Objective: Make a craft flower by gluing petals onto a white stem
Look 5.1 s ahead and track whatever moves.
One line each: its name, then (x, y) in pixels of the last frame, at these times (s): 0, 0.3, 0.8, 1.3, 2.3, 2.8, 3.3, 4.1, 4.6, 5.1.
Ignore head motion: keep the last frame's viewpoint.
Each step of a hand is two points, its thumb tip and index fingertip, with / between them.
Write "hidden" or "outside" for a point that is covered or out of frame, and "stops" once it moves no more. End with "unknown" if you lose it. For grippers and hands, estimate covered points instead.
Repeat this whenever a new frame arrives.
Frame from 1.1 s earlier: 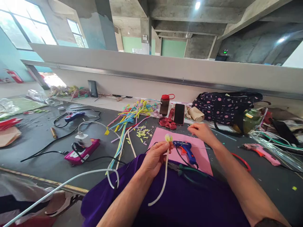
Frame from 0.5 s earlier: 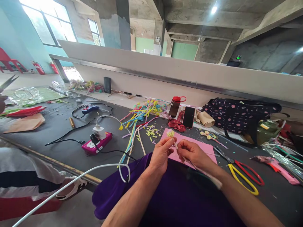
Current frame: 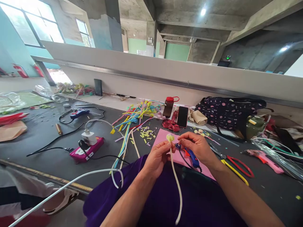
white stem with pale yellow flower head: (176, 177) (173, 178) (169, 179) (169, 179) (170, 180) (171, 178) (177, 166) (178, 166) (218, 126) (210, 136)
left hand: (172, 143)/(174, 147) (175, 147)/(176, 150) (176, 149)/(177, 155) (176, 148)/(177, 153) (176, 148)/(177, 153) (176, 148)/(177, 151) (172, 147)/(173, 144) (171, 147)/(169, 138) (176, 145)/(175, 141) (163, 136)/(156, 127)
right hand: (180, 141)/(178, 141) (181, 141)/(178, 141) (182, 142)/(181, 145) (188, 133)/(186, 140) (182, 141)/(174, 139) (184, 139)/(182, 140) (172, 155)/(172, 156) (172, 154)/(173, 156) (218, 127)/(215, 129) (206, 138)/(205, 138)

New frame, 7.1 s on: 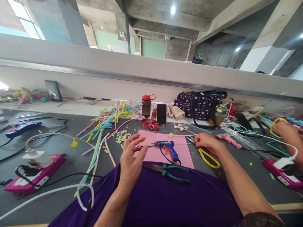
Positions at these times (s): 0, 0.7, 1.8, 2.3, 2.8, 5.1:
left hand: (147, 147)/(146, 140) (146, 147)/(145, 140) (133, 171)/(136, 171) (130, 190)/(135, 190) (131, 190)/(136, 189) (146, 161)/(150, 159)
right hand: (197, 144)/(197, 141) (201, 145)/(201, 143) (193, 137)/(188, 138) (187, 141)/(184, 142) (190, 141)/(191, 145) unknown

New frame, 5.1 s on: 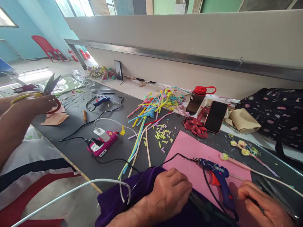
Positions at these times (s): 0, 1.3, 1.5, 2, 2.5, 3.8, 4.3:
plain white pipe cleaner stem: (148, 149) (148, 149) (148, 149) (148, 149) (148, 150) (190, 151) (180, 170)
left hand: (189, 189)/(193, 189) (209, 167)/(212, 168) (210, 169)/(211, 170) (212, 176)/(211, 175) (208, 168)/(207, 166) (200, 161)/(208, 154) (211, 167)/(214, 167)

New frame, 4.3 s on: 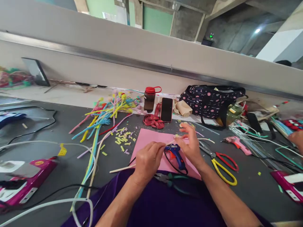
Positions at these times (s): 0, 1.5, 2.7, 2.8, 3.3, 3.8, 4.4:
plain white pipe cleaner stem: (142, 163) (136, 159) (143, 161) (144, 160) (144, 160) (145, 161) (138, 170)
left hand: (164, 148)/(166, 147) (157, 142)/(156, 145) (162, 146)/(161, 147) (164, 147)/(161, 149) (161, 149)/(159, 151) (161, 149)/(158, 148) (157, 149)/(158, 150)
right hand: (176, 140)/(177, 128) (158, 146)/(150, 141) (163, 147)/(163, 147) (162, 146)/(164, 146) (168, 149)/(164, 150) (162, 146)/(165, 148) (163, 145)/(163, 147)

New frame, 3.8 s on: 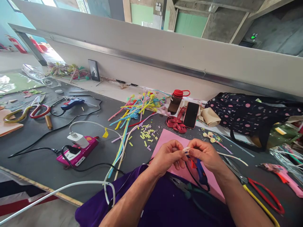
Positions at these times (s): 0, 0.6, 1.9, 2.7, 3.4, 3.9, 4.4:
plain white pipe cleaner stem: (168, 160) (159, 167) (176, 160) (185, 186) (164, 187) (172, 188) (173, 190)
left hand: (187, 153)/(183, 152) (180, 152)/(181, 153) (187, 152)/(187, 155) (188, 150)/(187, 155) (184, 148)/(182, 156) (185, 150)/(183, 153) (187, 150)/(185, 155)
right hand: (188, 151)/(189, 154) (187, 150)/(185, 152) (204, 135)/(202, 135) (190, 147)/(188, 148) (185, 150)/(184, 153) (187, 149)/(184, 151) (188, 148)/(187, 149)

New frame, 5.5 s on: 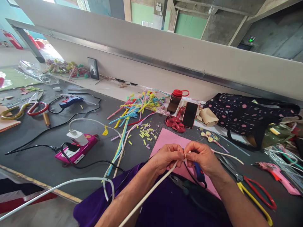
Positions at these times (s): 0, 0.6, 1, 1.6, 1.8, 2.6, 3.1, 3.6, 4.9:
plain white pipe cleaner stem: (152, 189) (168, 187) (165, 185) (161, 186) (163, 185) (164, 183) (163, 181) (163, 182) (163, 183)
left hand: (186, 155)/(182, 157) (183, 146)/(181, 150) (183, 146)/(180, 149) (183, 148)/(180, 150) (183, 147)/(180, 149) (186, 149)/(184, 152) (186, 149)/(184, 151) (183, 149)/(183, 152) (186, 152)/(186, 155)
right hand: (184, 155)/(186, 156) (187, 150)/(184, 149) (185, 147)/(184, 148) (184, 148)/(184, 149) (183, 147)/(183, 151) (186, 145)/(186, 153) (185, 148)/(186, 151) (186, 152)/(182, 151) (187, 155)/(190, 153)

